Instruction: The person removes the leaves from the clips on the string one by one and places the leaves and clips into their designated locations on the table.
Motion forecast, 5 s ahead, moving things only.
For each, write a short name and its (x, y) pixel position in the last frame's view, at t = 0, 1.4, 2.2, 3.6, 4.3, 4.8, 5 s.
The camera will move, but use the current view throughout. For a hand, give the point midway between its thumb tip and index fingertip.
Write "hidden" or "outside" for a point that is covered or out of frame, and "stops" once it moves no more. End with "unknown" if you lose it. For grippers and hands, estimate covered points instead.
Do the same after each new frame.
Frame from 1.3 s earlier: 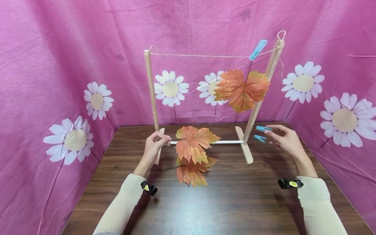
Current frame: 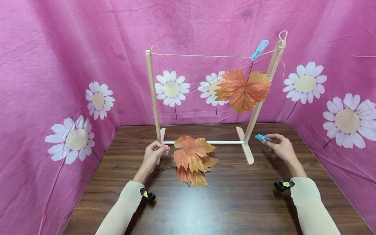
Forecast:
orange maple leaf: (192, 153) (194, 161) stops
blue clothespin: (264, 138) (261, 143) stops
left hand: (167, 149) (173, 158) (174, 162) (173, 157) (173, 147) (175, 139) (177, 134)
right hand: (271, 140) (268, 145) (267, 146) (270, 143) (268, 134) (264, 130) (262, 128)

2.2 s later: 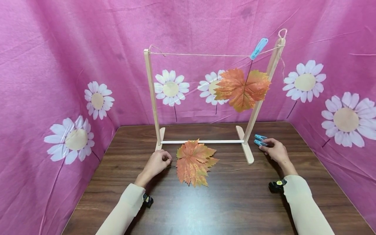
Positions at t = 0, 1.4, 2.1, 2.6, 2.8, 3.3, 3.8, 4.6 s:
left hand: (173, 162) (173, 156) (172, 146) (175, 138) (176, 134) (181, 126) (191, 117) (215, 100)
right hand: (267, 145) (270, 142) (268, 133) (264, 129) (262, 127) (259, 122) (255, 109) (252, 84)

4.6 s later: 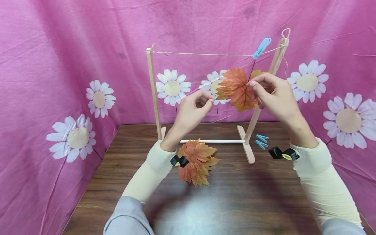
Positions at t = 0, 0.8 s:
left hand: (218, 100) (239, 80)
right hand: (255, 84) (264, 60)

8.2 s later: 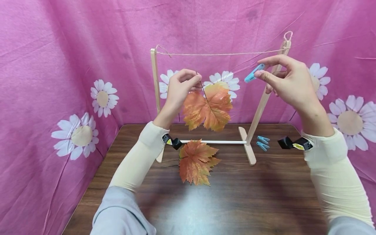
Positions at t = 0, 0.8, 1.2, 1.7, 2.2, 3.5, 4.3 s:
orange maple leaf: (207, 107) (212, 110) (212, 105) (210, 109) (207, 115) (202, 131) (200, 142)
blue clothespin: (254, 73) (252, 88) (251, 94) (252, 97) (255, 104) (262, 122) (265, 135)
left hand: (204, 75) (189, 91) (185, 99) (181, 105) (177, 109) (173, 128) (173, 143)
right hand: (263, 67) (261, 83) (259, 89) (260, 95) (262, 104) (269, 124) (272, 138)

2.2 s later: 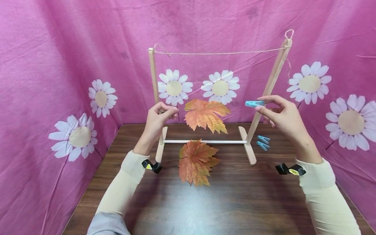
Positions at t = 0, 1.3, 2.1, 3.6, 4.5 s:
orange maple leaf: (206, 115) (201, 131) (200, 142) (200, 161) (200, 163)
blue clothespin: (255, 104) (262, 122) (265, 135) (263, 151) (262, 153)
left hand: (176, 110) (172, 129) (173, 143) (178, 162) (177, 169)
right hand: (263, 104) (270, 124) (272, 138) (269, 154) (269, 156)

